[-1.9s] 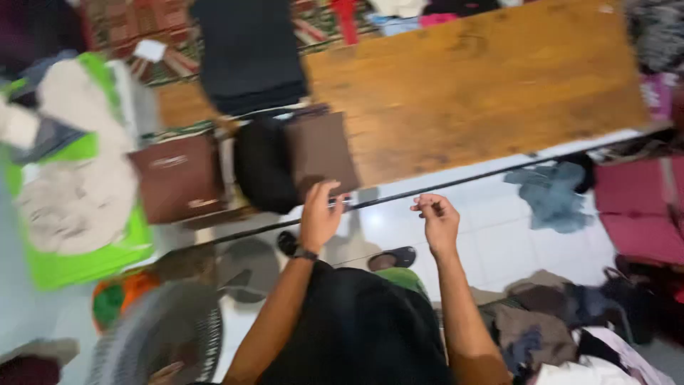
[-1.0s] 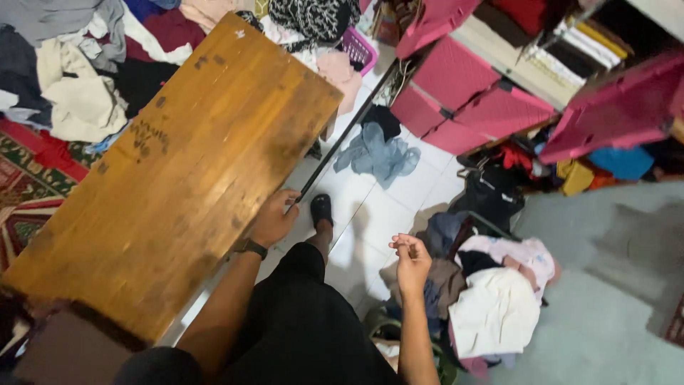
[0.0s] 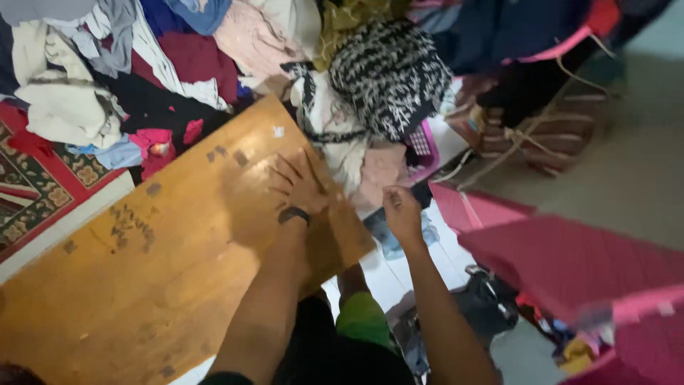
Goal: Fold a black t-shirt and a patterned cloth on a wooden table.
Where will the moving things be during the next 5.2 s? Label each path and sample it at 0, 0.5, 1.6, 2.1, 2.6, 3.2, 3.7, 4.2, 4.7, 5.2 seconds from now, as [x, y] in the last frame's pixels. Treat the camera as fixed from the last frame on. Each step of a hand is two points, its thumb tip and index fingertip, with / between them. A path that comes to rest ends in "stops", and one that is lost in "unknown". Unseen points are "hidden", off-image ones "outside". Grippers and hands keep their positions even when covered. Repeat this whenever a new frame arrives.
black t-shirt: hidden [301, 129] [301, 129] [301, 129] [304, 126] [383, 141] [221, 288] outside outside outside
off-white garment: [333, 126] [322, 147] [325, 129] [347, 102] [312, 199] stops
left hand: [340, 192]/[298, 150] [342, 214]/[294, 169] [334, 201]/[290, 160] [329, 195]/[283, 152] [337, 203]/[282, 159] [291, 165]/[287, 166] [93, 303]/[134, 254] outside outside outside
right hand: [384, 194]/[386, 191] [336, 147]/[330, 119] [327, 120]/[324, 113] [342, 128]/[330, 108] [318, 129]/[317, 119] [401, 190]/[409, 164] [322, 248]/[350, 243] outside/[112, 368] outside outside

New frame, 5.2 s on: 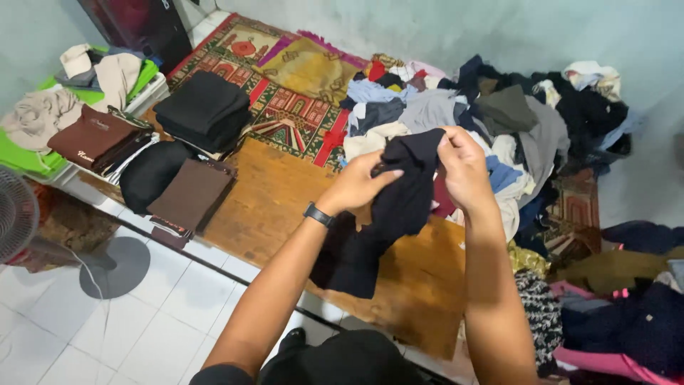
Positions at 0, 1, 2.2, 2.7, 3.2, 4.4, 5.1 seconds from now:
black t-shirt: [385, 214] [407, 193] [380, 148] [381, 95] [356, 241] [378, 210] [383, 81]
left hand: [400, 177]/[402, 160] [337, 62]/[311, 60] outside outside [298, 291]/[289, 283] [281, 163]/[286, 159] [210, 10]/[201, 5]
right hand: [442, 138]/[433, 142] [425, 119]/[424, 112] [529, 116]/[527, 88] [621, 50]/[602, 37] [419, 314]/[433, 300] [490, 238]/[491, 217] [584, 120]/[600, 106]

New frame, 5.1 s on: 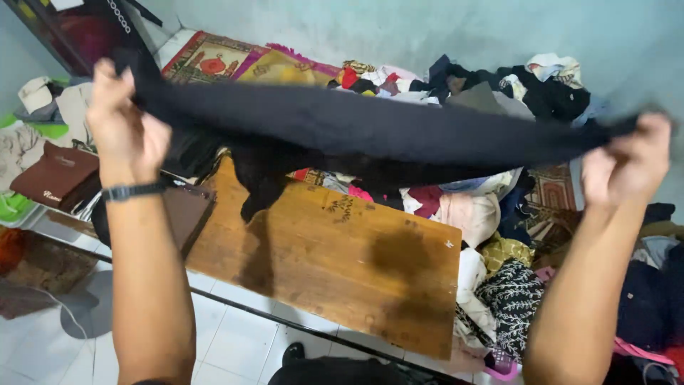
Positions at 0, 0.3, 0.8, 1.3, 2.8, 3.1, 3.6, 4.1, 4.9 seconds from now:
black t-shirt: [358, 134] [360, 220] [381, 277] [378, 248] [383, 293] [385, 284] [393, 277] [424, 300] [428, 274]
left hand: [129, 75]/[116, 70] [238, 236]/[232, 230] [259, 313]/[242, 315] [250, 225]/[263, 230] [288, 339]/[277, 330] [326, 359]/[321, 345] [313, 309]/[308, 310] [368, 308]/[367, 303] [350, 253]/[348, 254]
right hand: [618, 145]/[639, 128] [509, 278]/[507, 274] [490, 343]/[491, 347] [534, 268]/[539, 260] outside [403, 382]/[413, 363] [415, 379]/[422, 375] outside [414, 283]/[416, 268]

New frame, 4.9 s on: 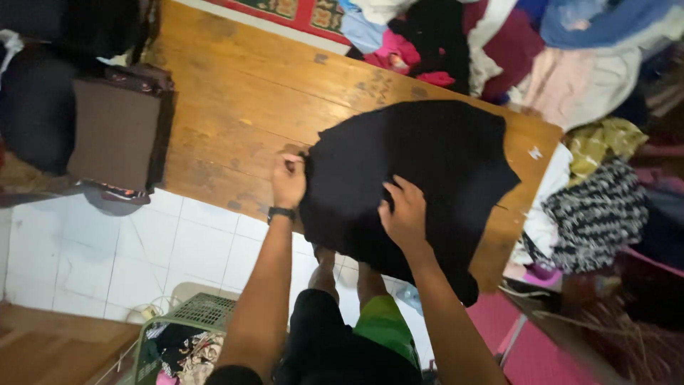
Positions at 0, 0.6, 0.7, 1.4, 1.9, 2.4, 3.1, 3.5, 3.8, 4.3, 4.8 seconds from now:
black t-shirt: [406, 182] [409, 161] [410, 162] [389, 221] [405, 236] [407, 225] [416, 231] [415, 231] [404, 228] [403, 222] [392, 215]
left hand: [300, 159]/[297, 160] [325, 132]/[311, 123] [330, 127]/[313, 119] [319, 165]/[311, 155] [324, 198]/[327, 185] [269, 182]/[269, 181] [242, 176]/[240, 180] [231, 187]/[229, 190] [231, 193]/[227, 195] [232, 195]/[228, 197] [229, 201]/[226, 205]
right hand: [384, 203]/[387, 183] [346, 156]/[346, 151] [350, 156]/[350, 150] [338, 177]/[335, 170] [334, 193]/[337, 190] [362, 235]/[381, 222] [530, 252]/[538, 242] [515, 220]/[513, 211] [483, 215]/[485, 209] [487, 191]/[495, 183] [483, 181]/[488, 178]

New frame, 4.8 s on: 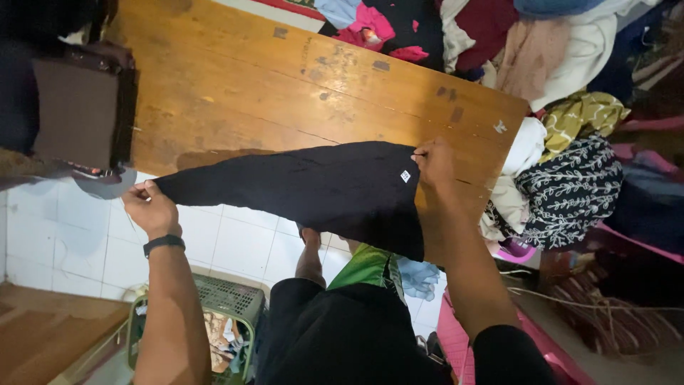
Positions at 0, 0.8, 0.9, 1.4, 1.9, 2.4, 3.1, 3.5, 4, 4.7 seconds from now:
black t-shirt: [321, 192] [329, 207] [320, 214] [201, 247] [87, 202] outside outside [257, 132] [343, 269] [355, 212]
left hand: [148, 181]/[146, 186] [91, 192]/[92, 194] [62, 188]/[59, 190] outside unknown
right hand: [415, 157]/[419, 153] [477, 148]/[486, 140] [501, 131]/[508, 120] outside unknown

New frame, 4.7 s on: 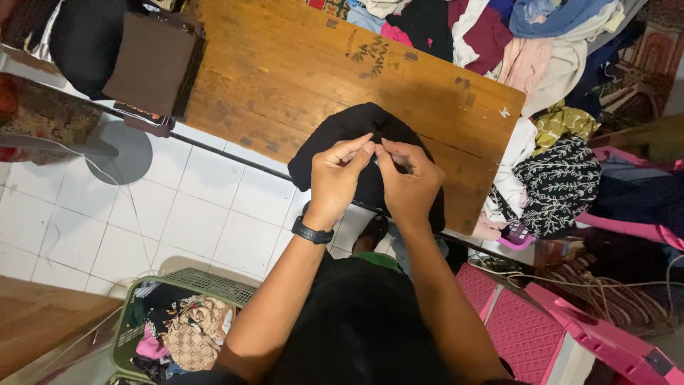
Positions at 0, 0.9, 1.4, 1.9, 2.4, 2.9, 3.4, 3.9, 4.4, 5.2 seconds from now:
black t-shirt: [367, 160] [349, 149] [333, 143] [280, 189] [164, 210] [55, 231] [74, 177] [155, 63] outside outside
left hand: [371, 147]/[372, 135] [324, 205]/[325, 196] [284, 194]/[286, 186] [190, 192]/[195, 185] outside outside outside outside outside outside
right hand: [380, 149]/[386, 141] [340, 170]/[355, 164] [334, 178]/[323, 164] [290, 227]/[297, 217] [281, 242]/[293, 227] [249, 211]/[255, 188] [179, 102]/[226, 41] outside unknown

